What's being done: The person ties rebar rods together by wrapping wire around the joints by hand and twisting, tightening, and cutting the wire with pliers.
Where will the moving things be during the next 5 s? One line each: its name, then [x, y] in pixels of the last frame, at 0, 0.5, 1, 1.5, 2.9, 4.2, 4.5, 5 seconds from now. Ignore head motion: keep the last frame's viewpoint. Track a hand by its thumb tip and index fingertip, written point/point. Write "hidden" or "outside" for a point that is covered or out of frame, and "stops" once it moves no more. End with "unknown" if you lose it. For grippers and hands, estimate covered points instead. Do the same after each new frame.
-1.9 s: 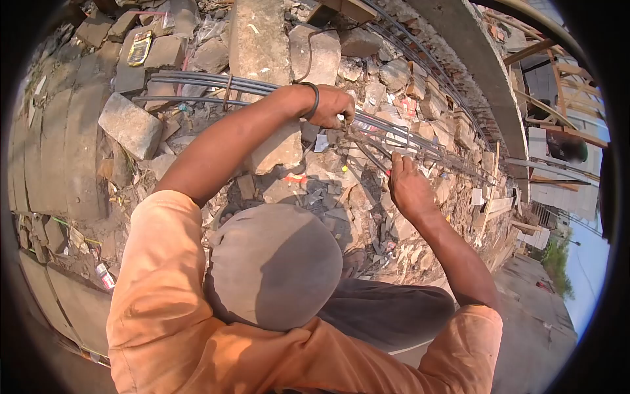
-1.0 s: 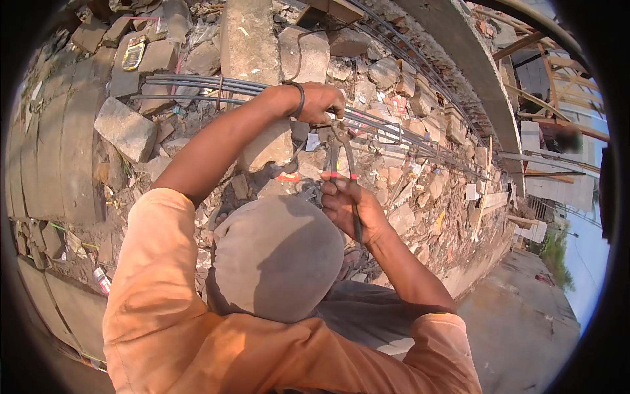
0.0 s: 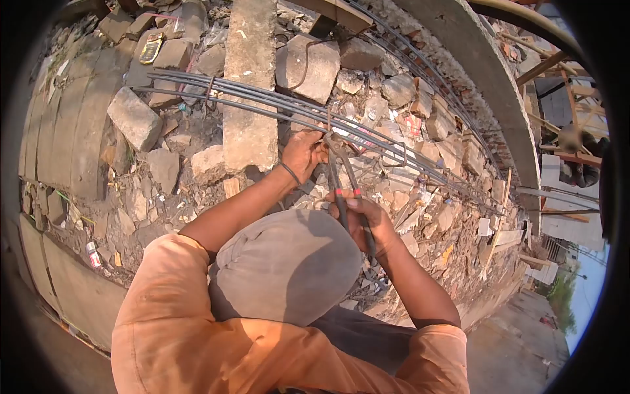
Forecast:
long pliers with red-banded handles: [345, 183] [347, 180] [346, 173] [360, 164] [351, 188] [375, 165] [337, 177] [355, 185]
steel rebar cage: [333, 121] [333, 121] [333, 121] [333, 121] [333, 121] [352, 133] [354, 134] [332, 123]
left hand: [318, 131]/[327, 132] [322, 135]/[328, 138] [324, 135]/[332, 138] [325, 138]/[331, 132] [334, 153]/[350, 165] [329, 154]/[329, 146] [330, 144]/[332, 140] [349, 152]/[363, 160]
right hand: [352, 198]/[330, 196] [359, 190]/[343, 193] [331, 199]/[351, 195] [371, 197]/[384, 168] [354, 187]/[338, 199] [391, 185]/[389, 173] [330, 202]/[326, 205] [349, 215]/[372, 189]

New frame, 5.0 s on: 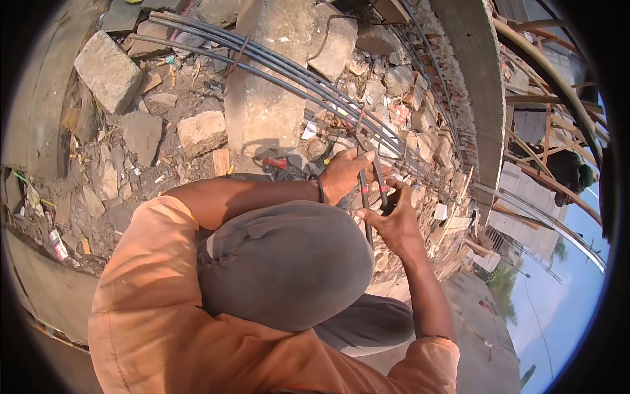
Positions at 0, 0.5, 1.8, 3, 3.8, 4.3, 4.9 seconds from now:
long pliers with red-banded handles: [372, 182] [381, 165] [368, 175] [337, 191] [337, 182] hidden hidden
steel rebar cage: [358, 116] [359, 119] [342, 112] stops
thin tie wire: hidden hidden hidden hidden [364, 177] [414, 171] [427, 173]
left hand: [375, 152]/[379, 159] [337, 110]/[341, 115] [385, 145]/[387, 151] [377, 153]/[375, 165] [368, 174]/[364, 177] [412, 180]/[405, 177] [425, 183]/[418, 169]
right hand: [365, 211]/[384, 187] [397, 192]/[400, 168] [388, 211]/[402, 189] [357, 213]/[347, 217] [372, 219]/[375, 206] [420, 177]/[414, 165] [430, 169]/[423, 167]

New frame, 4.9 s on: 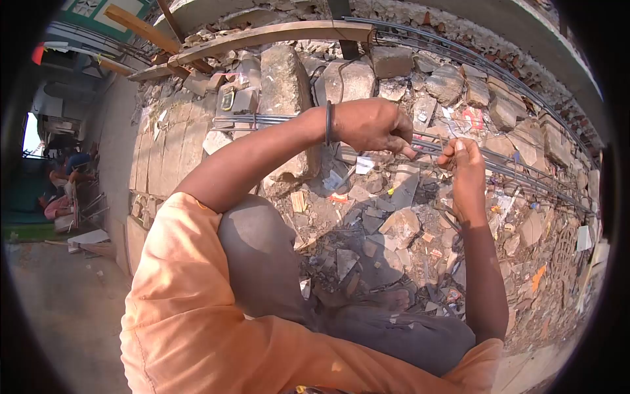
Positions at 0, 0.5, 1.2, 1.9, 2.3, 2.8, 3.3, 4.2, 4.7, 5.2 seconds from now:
steel rebar cage: [418, 144] [397, 133] [405, 140] [407, 147] [402, 149] [402, 143] [394, 139] [396, 144] [410, 151] [402, 162]
left hand: [408, 155]/[404, 145] [226, 126]/[241, 123] [232, 119]/[246, 115] [237, 112]/[249, 99] [239, 139]/[251, 124] [236, 120]/[246, 118] [239, 122]/[245, 122] [259, 147]/[262, 127] [254, 124]/[258, 116] [268, 96]/[286, 96]
right hand: [456, 145]/[447, 148] [415, 103]/[415, 114] [422, 144]/[407, 146] [382, 133]/[378, 147] [370, 142]/[366, 153] [363, 131]/[370, 139] [323, 126]/[329, 122] [323, 124]/[323, 124] [317, 169]/[323, 170] [318, 137]/[319, 138]

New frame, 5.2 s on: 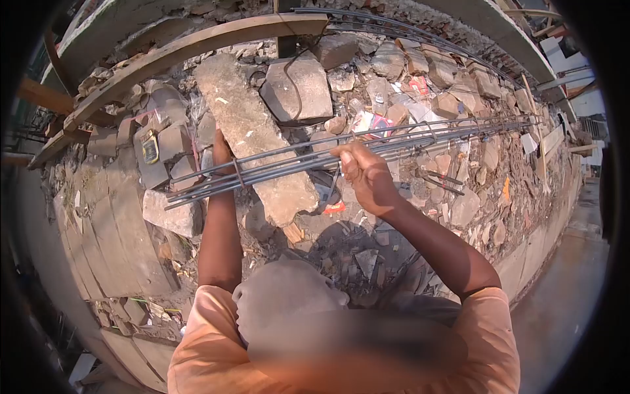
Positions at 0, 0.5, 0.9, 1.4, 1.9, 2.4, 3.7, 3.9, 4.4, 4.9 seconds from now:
steel rebar cage: [359, 146] [367, 145] [355, 148] [350, 152] [435, 147] [435, 140] [344, 180] [337, 184] [351, 183] [351, 183]
left hand: [220, 126]/[239, 118] [227, 129]/[242, 123] [229, 122]/[247, 116] [234, 119]/[249, 117] [198, 208]/[209, 187] [184, 188]/[191, 178] [236, 199]/[241, 195] [230, 200]/[239, 200] [268, 254]/[275, 257] [270, 248]/[279, 249]
right hand: [343, 159]/[336, 159] [271, 100]/[275, 108] [261, 103]/[269, 110] [265, 107]/[279, 114] [493, 134]/[484, 132] [486, 133]/[480, 130] [328, 158]/[327, 154] [291, 174]/[303, 170] [296, 259]/[296, 246] [279, 246]/[285, 251]

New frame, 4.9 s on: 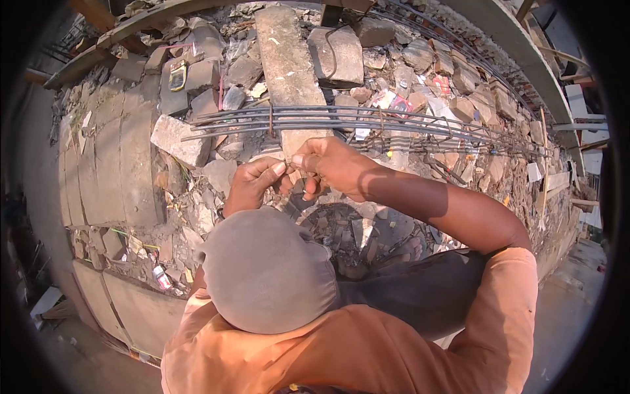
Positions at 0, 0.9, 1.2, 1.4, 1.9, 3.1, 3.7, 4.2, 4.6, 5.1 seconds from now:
thin tie wire: [289, 164] [294, 113] [294, 114] [292, 113] [287, 115] [277, 130] [275, 135] [272, 130] [269, 130] [265, 127]
left hand: [282, 166]/[289, 173] [262, 131]/[267, 137] [268, 130]/[272, 140] [259, 122]/[262, 124] [271, 119]/[273, 119] [277, 143]/[275, 142] [272, 152]/[277, 148] [264, 140]/[264, 131] [263, 131]/[259, 128] [262, 127]/[258, 123]
right hand: [295, 160]/[297, 171] [298, 118]/[302, 116] [300, 115]/[304, 112] [299, 114]/[303, 112] [294, 114]/[297, 113] [283, 120]/[290, 119] [281, 129]/[290, 123] [280, 134]/[288, 126] [279, 134]/[284, 124] [273, 134]/[274, 120]

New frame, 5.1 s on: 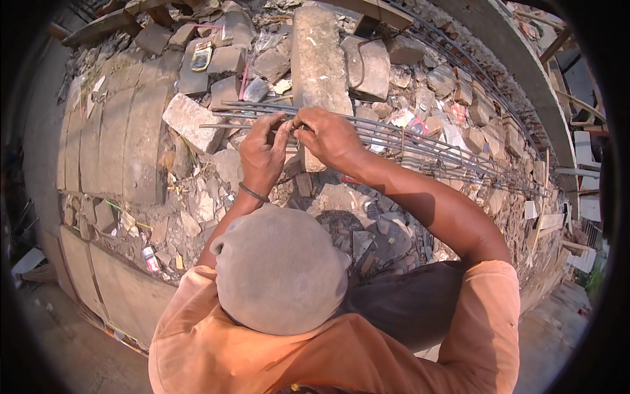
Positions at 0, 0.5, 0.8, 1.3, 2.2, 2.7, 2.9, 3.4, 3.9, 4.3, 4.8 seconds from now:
thin tie wire: [293, 126] [303, 132] [302, 131] [300, 130] [297, 130] [297, 132] [298, 132] [296, 133] [300, 133] [299, 134] [295, 144]
left hand: [290, 126]/[287, 121] [293, 146]/[293, 141] [292, 147]/[294, 140] [295, 132]/[293, 126] [289, 139]/[294, 126] [286, 142]/[292, 130] [286, 142]/[294, 131] [283, 148]/[290, 125] [286, 141]/[294, 127] [282, 143]/[294, 133] [285, 151]/[278, 142]
right hand: [300, 135]/[303, 121] [317, 127]/[319, 125] [314, 125]/[313, 126] [313, 137]/[308, 134] [308, 129]/[305, 125] [311, 130]/[306, 128] [311, 130]/[305, 125] [314, 136]/[306, 130] stops

